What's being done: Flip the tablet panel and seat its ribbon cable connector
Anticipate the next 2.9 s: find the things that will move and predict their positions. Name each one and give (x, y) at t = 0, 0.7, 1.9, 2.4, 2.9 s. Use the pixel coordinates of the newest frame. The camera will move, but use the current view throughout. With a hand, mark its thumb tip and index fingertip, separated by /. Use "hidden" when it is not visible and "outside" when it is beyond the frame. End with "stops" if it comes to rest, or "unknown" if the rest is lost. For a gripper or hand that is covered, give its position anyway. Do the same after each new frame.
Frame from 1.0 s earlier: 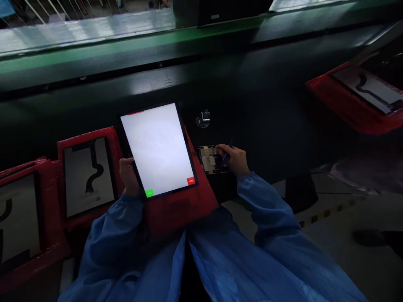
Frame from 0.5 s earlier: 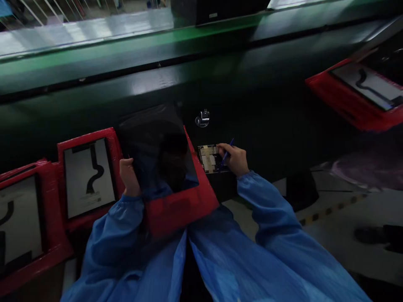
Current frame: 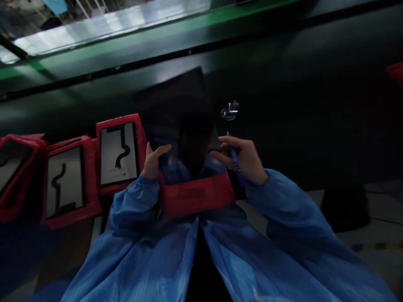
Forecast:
blue pen: (235, 159) (258, 143) (234, 155) stops
orange flex cable: hidden (221, 144) (218, 153) stops
right hand: (210, 153)/(210, 141) (231, 145)/(237, 137) (212, 157)/(226, 154) stops

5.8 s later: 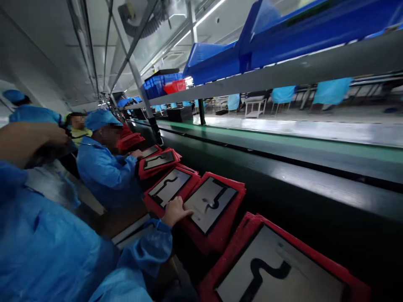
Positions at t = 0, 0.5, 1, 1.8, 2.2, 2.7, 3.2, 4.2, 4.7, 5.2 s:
red bubble-wrap sleeve: (211, 210) (211, 199) stops
left hand: (191, 212)/(181, 205) (234, 239)/(232, 236) (285, 257)/(289, 259) (287, 258)/(288, 262) (291, 256)/(273, 265) (296, 271)/(305, 291) (297, 269)/(285, 269) outside/(300, 298) outside/(300, 300) outside/(298, 297)

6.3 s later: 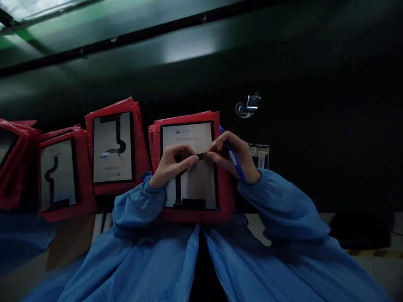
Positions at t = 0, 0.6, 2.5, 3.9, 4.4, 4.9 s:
tablet panel with black ribbon cable: (190, 165) (190, 165) (191, 165) (150, 157) (180, 134) hidden
blue pen: (232, 154) (232, 156) (209, 201) (296, 175) (271, 156) (272, 154)
orange flex cable: (211, 156) (210, 157) (207, 149) hidden hidden hidden
left hand: (204, 156)/(194, 162) (205, 157)/(195, 162) (160, 188)/(154, 199) (120, 150)/(128, 148) (145, 128)/(159, 126) unknown
right hand: (206, 155)/(221, 150) (206, 155)/(220, 152) (202, 207)/(188, 204) (271, 157)/(266, 154) (257, 148)/(252, 146) (258, 147)/(254, 146)

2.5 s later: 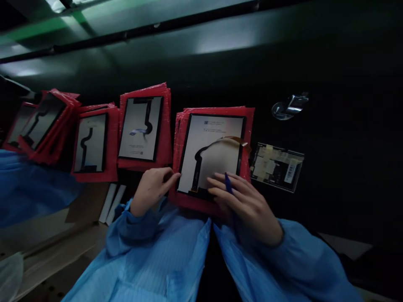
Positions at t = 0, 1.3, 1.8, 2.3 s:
tablet panel with black ribbon cable: (211, 158) (175, 143) (208, 125) hidden
blue pen: (230, 193) (338, 188) (306, 164) (307, 163)
left hand: (179, 172)/(171, 181) (151, 127)/(158, 128) (175, 112)/(190, 112) unknown
right hand: (220, 198)/(208, 191) (310, 163)/(303, 159) (291, 153)/(284, 151) (292, 152)/(287, 151)

